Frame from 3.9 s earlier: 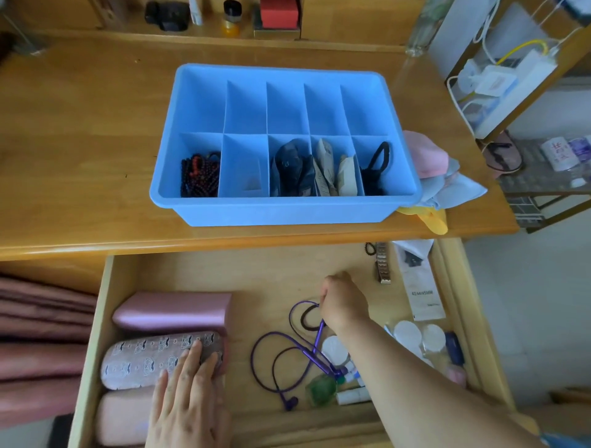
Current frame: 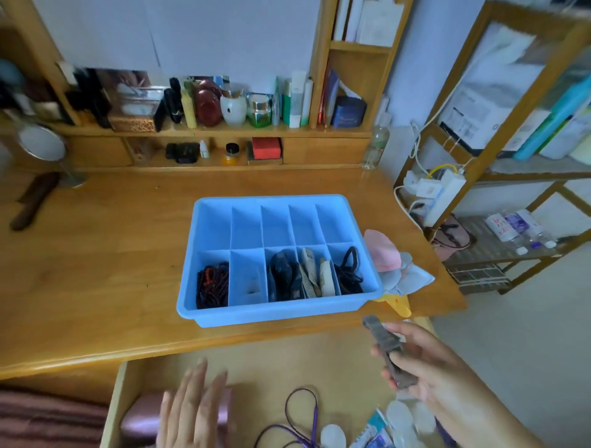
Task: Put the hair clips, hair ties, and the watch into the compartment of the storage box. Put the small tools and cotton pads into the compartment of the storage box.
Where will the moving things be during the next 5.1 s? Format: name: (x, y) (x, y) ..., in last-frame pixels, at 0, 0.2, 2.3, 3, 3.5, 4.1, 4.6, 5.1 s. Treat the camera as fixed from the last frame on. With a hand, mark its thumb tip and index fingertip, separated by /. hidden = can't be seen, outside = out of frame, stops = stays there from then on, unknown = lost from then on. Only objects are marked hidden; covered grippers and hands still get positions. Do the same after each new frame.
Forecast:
metal wristwatch: (389, 351) (385, 258) (329, 231) (329, 231) (329, 231) (329, 231) hidden hidden
long white packet with black strip: (400, 367) (400, 367) hidden (311, 416) (345, 377) (306, 293) (329, 220) (337, 237)
clear plastic bag with small dark tool: (389, 334) (389, 334) hidden (417, 442) (403, 324) (369, 315) (340, 303) (362, 263)
right hand: (380, 359)/(378, 333) (383, 268)/(378, 244) unknown

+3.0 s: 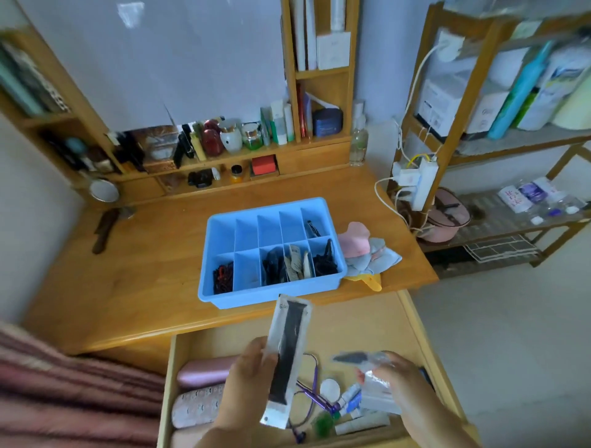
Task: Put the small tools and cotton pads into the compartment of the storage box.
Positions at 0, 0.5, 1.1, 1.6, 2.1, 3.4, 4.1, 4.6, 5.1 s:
long white packet with black strip: (287, 360) (286, 324) (265, 268) (308, 215) (321, 228) (311, 223) stops
clear plastic bag with small dark tool: (374, 381) (323, 286) (321, 280) (325, 278) (327, 242) (306, 241) (310, 212) (315, 218) (315, 218)
left hand: (276, 352)/(283, 350) (296, 331)/(292, 327) (277, 258)/(262, 255) (307, 205)/(300, 202) (322, 213)/(320, 221) (308, 257)/(310, 225) (287, 258)/(279, 258) (287, 257)/(279, 238) (286, 330)/(294, 313)
right hand: (370, 374)/(363, 374) (321, 270)/(319, 259) (296, 246)/(311, 263) (351, 335)/(350, 320) (314, 241)/(306, 217) (305, 240)/(298, 248) (320, 208)/(314, 207) (316, 221)/(314, 210) (367, 406)/(366, 369)

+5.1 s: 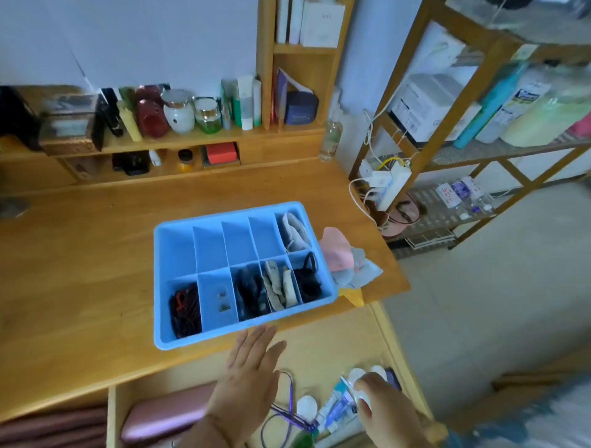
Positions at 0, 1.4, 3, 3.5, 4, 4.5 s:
round white cotton pad: (357, 377) (368, 391) hidden hidden (268, 248) (268, 248)
left hand: (276, 374)/(281, 349) outside unknown
right hand: (359, 435)/(359, 399) (371, 390)/(371, 391) unknown

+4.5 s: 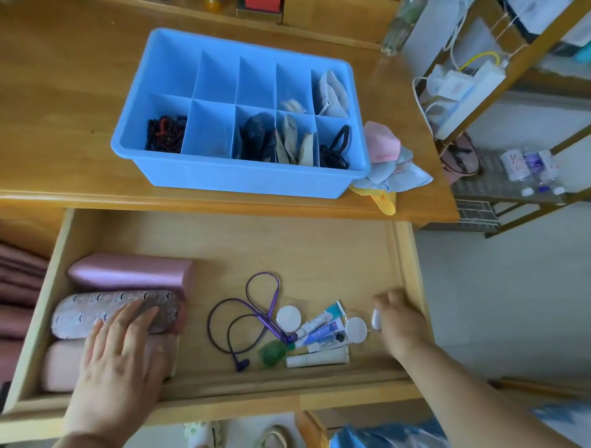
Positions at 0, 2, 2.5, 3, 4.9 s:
round white cotton pad: (377, 320) (292, 89) (291, 104) (291, 96) (291, 96)
round white cotton pad: (356, 330) (293, 101) (291, 108) (291, 101) (291, 101)
right hand: (387, 325)/(377, 303) (301, 89)/(301, 86) (295, 87)/(306, 104) (313, 162)/(316, 183) unknown

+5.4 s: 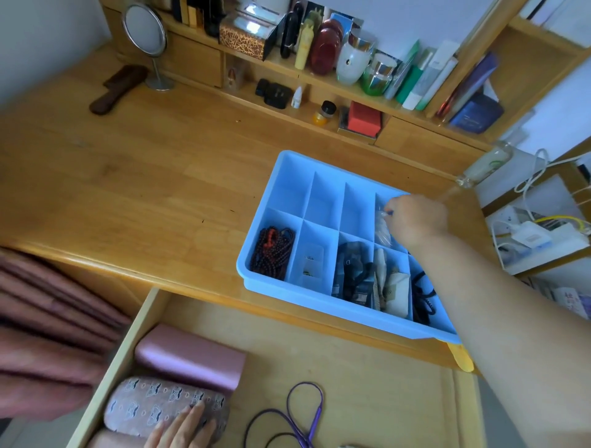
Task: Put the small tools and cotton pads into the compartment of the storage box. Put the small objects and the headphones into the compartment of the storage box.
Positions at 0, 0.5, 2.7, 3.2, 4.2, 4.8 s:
small navy blue tube: outside outside hidden hidden (357, 211) (357, 211)
purple neckband earphones: (293, 422) (293, 422) (293, 422) (293, 422) (293, 422) outside
right hand: (398, 211)/(391, 215) (445, 287)/(434, 277) unknown

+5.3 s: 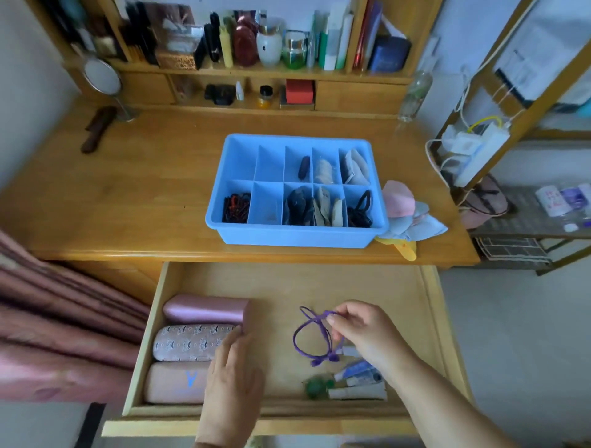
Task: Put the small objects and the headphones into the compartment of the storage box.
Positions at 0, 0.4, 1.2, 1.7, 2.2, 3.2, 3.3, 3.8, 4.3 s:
purple neckband earphones: (315, 334) (341, 310) (341, 110) (339, 107) (189, 61) (174, 191) (179, 192) (199, 103) (198, 133)
left hand: (257, 365)/(259, 335) (330, 264)/(335, 257) unknown
right hand: (329, 317)/(329, 328) (376, 244)/(369, 248) (458, 164)/(422, 181) (346, 209)/(326, 234) (277, 176)/(252, 216) outside (141, 12)/outside (203, 67)/(189, 51) (204, 46)/(197, 27)

